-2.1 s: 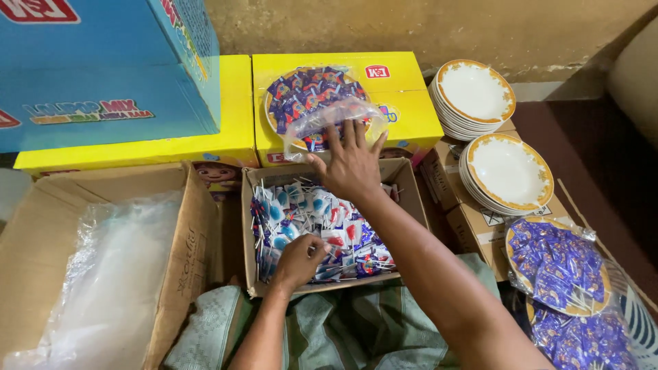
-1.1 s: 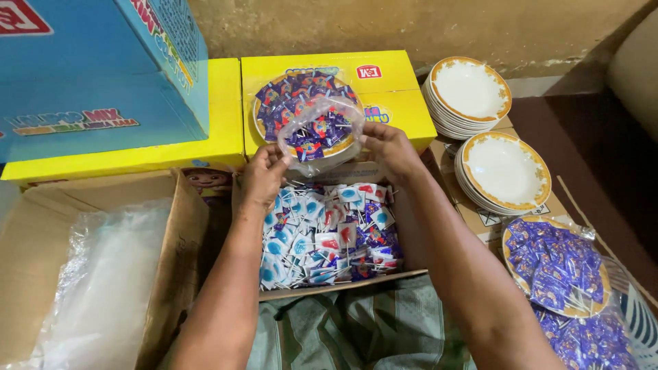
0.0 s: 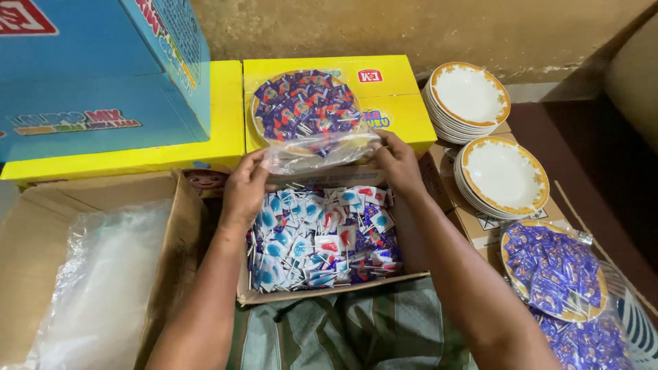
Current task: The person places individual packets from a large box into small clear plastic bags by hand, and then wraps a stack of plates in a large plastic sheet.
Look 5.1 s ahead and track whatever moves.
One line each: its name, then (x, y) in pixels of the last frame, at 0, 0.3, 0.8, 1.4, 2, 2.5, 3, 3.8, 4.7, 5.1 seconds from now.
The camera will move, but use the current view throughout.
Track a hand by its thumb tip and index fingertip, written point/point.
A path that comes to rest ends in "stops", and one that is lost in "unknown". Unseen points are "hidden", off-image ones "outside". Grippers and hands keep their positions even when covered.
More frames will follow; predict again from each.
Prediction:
clear plastic bag: (313, 125) (311, 128) (312, 118) (308, 124) (308, 131) (308, 133) (310, 138) (309, 141) (314, 151) (316, 151)
left hand: (266, 165)/(267, 151) (273, 163)/(269, 156) (305, 156)/(301, 142) (261, 161)/(262, 152) (280, 180)/(274, 175) (262, 184)/(254, 183) (270, 200)/(264, 188) (263, 196)/(260, 195) (272, 222)/(264, 212) (270, 220)/(261, 211)
right hand: (376, 146)/(370, 131) (362, 144)/(357, 144) (351, 140)/(348, 135) (359, 151)/(366, 147) (357, 153)/(363, 152) (375, 164)/(378, 160) (371, 183)/(376, 163) (365, 191)/(370, 181) (378, 190)/(390, 197) (388, 193)/(393, 196)

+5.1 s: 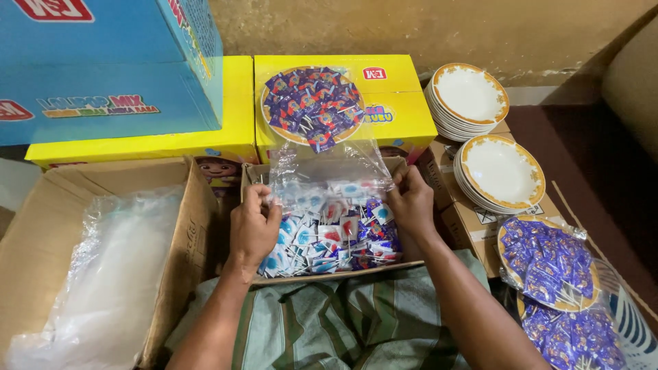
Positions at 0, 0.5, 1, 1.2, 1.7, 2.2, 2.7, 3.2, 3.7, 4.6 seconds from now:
gold-rimmed plate filled with purple and red lollipops: (311, 106) (311, 106) (311, 106) (311, 106) (311, 105) (311, 107) (311, 109) (324, 147) (325, 169) (323, 223)
clear plastic bag: (321, 139) (323, 140) (322, 141) (320, 142) (321, 138) (314, 129) (314, 120) (324, 151) (321, 173) (320, 218)
left hand: (276, 202)/(268, 194) (273, 204)/(274, 190) (270, 220)/(276, 206) (276, 228)/(277, 223) (268, 123)/(274, 140) (279, 151)/(276, 151) (284, 134)/(271, 131) (295, 183)/(285, 166) (302, 237)/(297, 231) (257, 217)/(277, 224)
right hand: (388, 181)/(392, 183) (394, 190)/(401, 194) (392, 196)/(395, 186) (400, 204)/(390, 196) (367, 128)/(372, 131) (361, 141)/(361, 141) (349, 125)/(357, 126) (366, 169)/(369, 161) (378, 199)/(364, 175) (372, 214)/(355, 221)

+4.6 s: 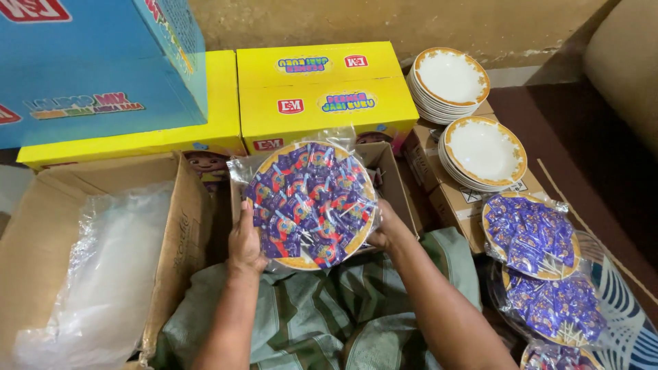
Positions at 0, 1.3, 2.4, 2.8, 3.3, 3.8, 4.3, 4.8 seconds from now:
gold-rimmed plate filled with purple and red lollipops: (311, 205) (331, 238) (569, 241) outside outside outside (639, 353) hidden
clear plastic bag: (307, 199) (327, 234) (571, 242) outside outside outside (639, 354) hidden
left hand: (245, 199)/(265, 205) (271, 219)/(263, 190) (471, 208)/(479, 199) (561, 345)/(568, 334) (543, 365)/(538, 347) (539, 351)/(530, 345) (458, 198)/(466, 204) (448, 161)/(445, 166)
right hand: (358, 194)/(343, 202) (370, 217)/(362, 201) (588, 245)/(578, 240) outside outside outside (551, 189)/(554, 189) (502, 177)/(513, 182)

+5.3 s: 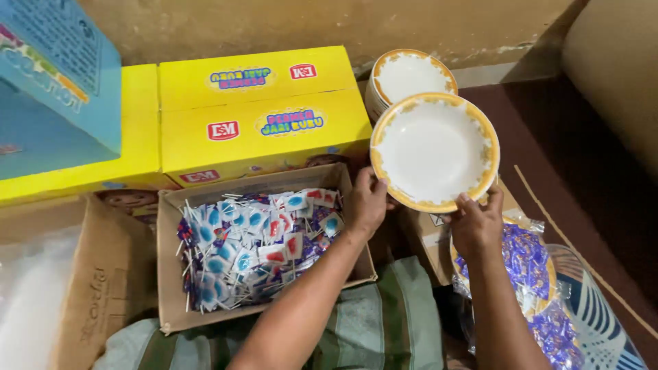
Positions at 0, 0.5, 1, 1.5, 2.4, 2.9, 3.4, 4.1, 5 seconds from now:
empty white plate with gold rim: (435, 152) (262, 121) (253, 120) stops
clear plastic bag: hidden hidden hidden (13, 347) outside outside (259, 278) (247, 256) (184, 249)
left hand: (382, 179)/(381, 174) (221, 152)/(222, 149) (193, 192)/(196, 189) outside outside outside (224, 360)/(244, 365) (105, 293)/(98, 284) (183, 283)/(185, 282)
right hand: (464, 194)/(481, 185) (307, 143)/(314, 131) (309, 201)/(312, 196) (318, 238)/(321, 233) (317, 246)/(319, 239) (287, 238)/(288, 240) (335, 190)/(272, 185) (302, 226)/(307, 223) (275, 138)/(286, 150)

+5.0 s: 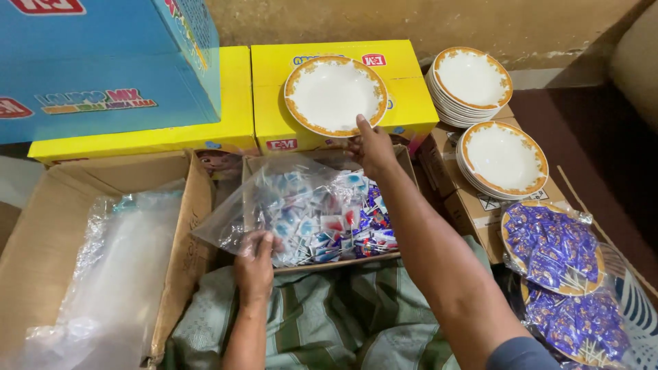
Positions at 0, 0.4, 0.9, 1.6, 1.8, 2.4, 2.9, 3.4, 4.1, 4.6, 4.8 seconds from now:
empty white plate with gold rim: (335, 96) (371, 119) (390, 224) (345, 220) (335, 214) (331, 236) (342, 230) (340, 230) (332, 232) (333, 229) (333, 223)
clear plastic bag: (269, 206) (279, 209) (286, 182) (282, 194) (277, 199) (283, 194) (310, 204) (310, 199) (311, 200) (315, 205) (329, 211)
left hand: (268, 234)/(270, 233) (261, 228)/(262, 233) (270, 193)/(274, 197) (295, 231)/(281, 221) (302, 240)/(293, 231) (282, 231)/(282, 230) (297, 236)/(294, 236) (289, 233)/(287, 242) (309, 230)/(301, 239) (308, 230)/(300, 240) (295, 223)/(288, 234)
right hand: (359, 113)/(361, 127) (400, 148)/(408, 133) (440, 217)/(427, 199) (392, 232)/(385, 198) (377, 239)/(377, 205) (381, 199)/(376, 203) (390, 218)/(390, 205) (388, 221)/(390, 218) (375, 244)/(375, 236) (382, 224)/(382, 223) (389, 199)/(387, 198)

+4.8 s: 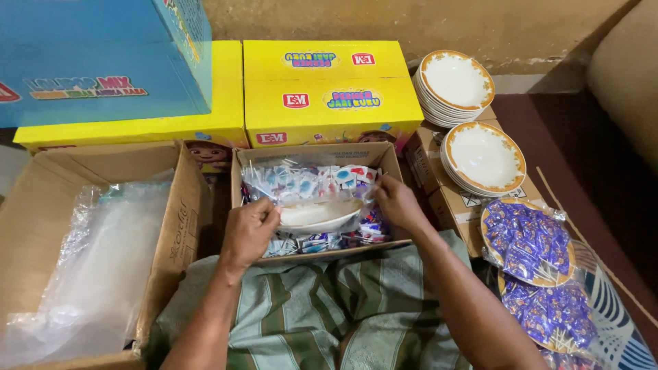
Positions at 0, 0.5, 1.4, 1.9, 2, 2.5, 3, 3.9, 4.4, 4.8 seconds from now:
empty white plate with gold rim: (318, 213) (324, 183) (320, 219) (322, 218) (323, 218) (323, 218) (323, 217) (323, 216) (326, 214) (320, 213)
clear plastic bag: (314, 200) (331, 170) (330, 220) (332, 225) (332, 226) (331, 233) (331, 230) (330, 226) stops
left hand: (279, 210)/(273, 221) (270, 161)/(274, 176) (282, 239)/(289, 241) (286, 225)/(285, 222) (291, 235)/(292, 226) (291, 248)/(298, 247) (292, 230)/(300, 242) (293, 248)/(292, 246) (281, 230)/(283, 226) (284, 227)/(285, 227)
right hand: (372, 190)/(371, 190) (406, 132)/(403, 133) (389, 191)/(388, 192) (375, 212)/(371, 211) (383, 212)/(378, 204) (380, 220)/(371, 206) (377, 227)/(368, 218) (380, 217)/(380, 210) (372, 209)/(374, 205) (373, 202)/(371, 203)

